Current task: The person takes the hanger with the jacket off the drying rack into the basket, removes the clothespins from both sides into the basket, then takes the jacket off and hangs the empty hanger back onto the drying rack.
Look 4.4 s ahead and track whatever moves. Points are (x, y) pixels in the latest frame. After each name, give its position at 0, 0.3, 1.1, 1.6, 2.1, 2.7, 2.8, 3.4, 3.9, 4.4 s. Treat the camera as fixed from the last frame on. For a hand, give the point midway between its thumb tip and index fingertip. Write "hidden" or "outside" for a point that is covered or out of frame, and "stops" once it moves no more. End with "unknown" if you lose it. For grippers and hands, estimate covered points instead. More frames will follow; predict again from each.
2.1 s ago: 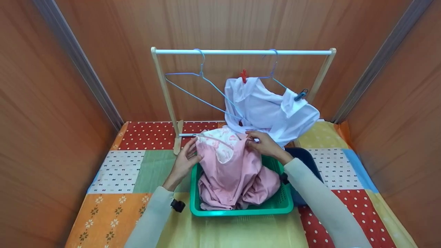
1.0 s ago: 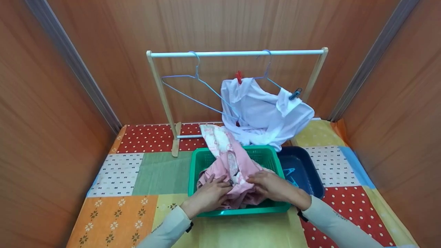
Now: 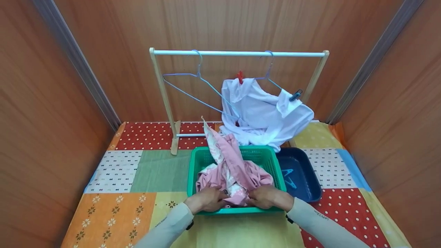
left hand: (227, 201) (228, 202) (215, 163) (212, 141) (214, 138) (216, 140) (215, 142) (219, 156) (221, 171) (225, 186)
right hand: (245, 202) (245, 202) (244, 162) (235, 141) (227, 140) (228, 144) (229, 145) (233, 159) (236, 177) (234, 194)

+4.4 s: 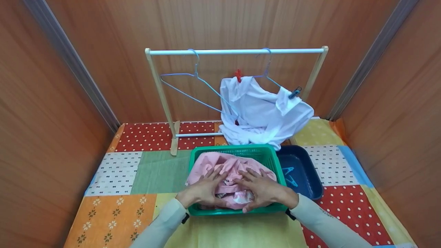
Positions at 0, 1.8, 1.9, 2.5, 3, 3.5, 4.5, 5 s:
left hand: (225, 186) (227, 187) (228, 186) (228, 173) (206, 168) (187, 172) (188, 178) (187, 181)
right hand: (235, 194) (233, 191) (233, 190) (236, 177) (245, 162) (259, 145) (283, 122) (293, 115)

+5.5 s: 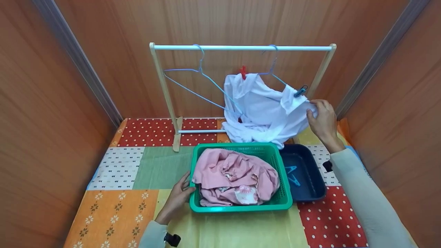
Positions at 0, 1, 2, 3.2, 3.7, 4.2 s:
white jacket: (267, 110) (265, 110) (264, 108) (262, 112) (259, 118) (255, 122)
blue-purple wire hanger: (271, 73) (270, 73) (270, 69) (271, 77) (266, 89) (263, 98)
dark teal clothespin: (300, 92) (298, 94) (299, 91) (302, 100) (296, 110) (293, 118)
red clothespin: (243, 72) (242, 72) (242, 67) (242, 74) (238, 86) (235, 95)
right hand: (306, 106) (294, 100) (296, 98) (298, 108) (293, 117) (289, 124)

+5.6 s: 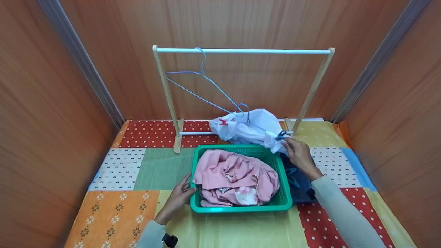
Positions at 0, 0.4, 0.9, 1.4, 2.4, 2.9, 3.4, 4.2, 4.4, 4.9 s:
white jacket: (249, 129) (247, 130) (241, 131) (233, 134) (234, 144) (234, 148) stops
blue-purple wire hanger: (248, 121) (238, 127) (237, 125) (232, 128) (237, 137) (236, 142) (234, 146) stops
dark teal clothespin: (281, 136) (273, 139) (273, 137) (272, 138) (278, 146) (272, 149) (268, 153) (267, 156) stops
red clothespin: (223, 123) (214, 131) (209, 128) (199, 134) (199, 145) (201, 152) (201, 159) stops
left hand: (190, 180) (190, 180) (189, 180) (189, 180) (190, 180) (189, 180) (192, 184) (174, 175) (180, 167) (193, 164)
right hand: (279, 143) (272, 145) (273, 145) (271, 147) (277, 155) (272, 159) (271, 163) (269, 166) stops

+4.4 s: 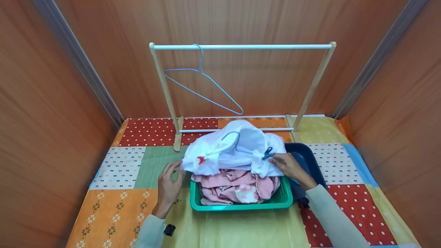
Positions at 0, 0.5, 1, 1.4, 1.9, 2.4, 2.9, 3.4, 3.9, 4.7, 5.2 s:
dark teal clothespin: (267, 154) (267, 153) (267, 152) (268, 152) (268, 152) (268, 153) (270, 152) (287, 146) (301, 147) (297, 159) (296, 161)
left hand: (179, 166) (193, 162) stops
right hand: (269, 163) (269, 163) (266, 160) (269, 155) (268, 149) (267, 151) (270, 150) (282, 144) (293, 144) (291, 158) (292, 159)

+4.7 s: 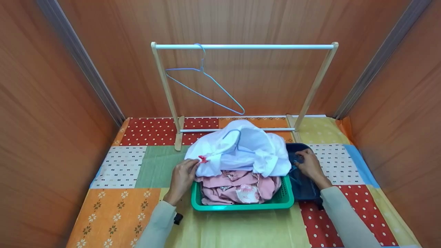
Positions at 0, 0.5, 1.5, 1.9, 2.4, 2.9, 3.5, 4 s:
right hand: (292, 158) (293, 160) (271, 143) (245, 152) (212, 159) (197, 159) stops

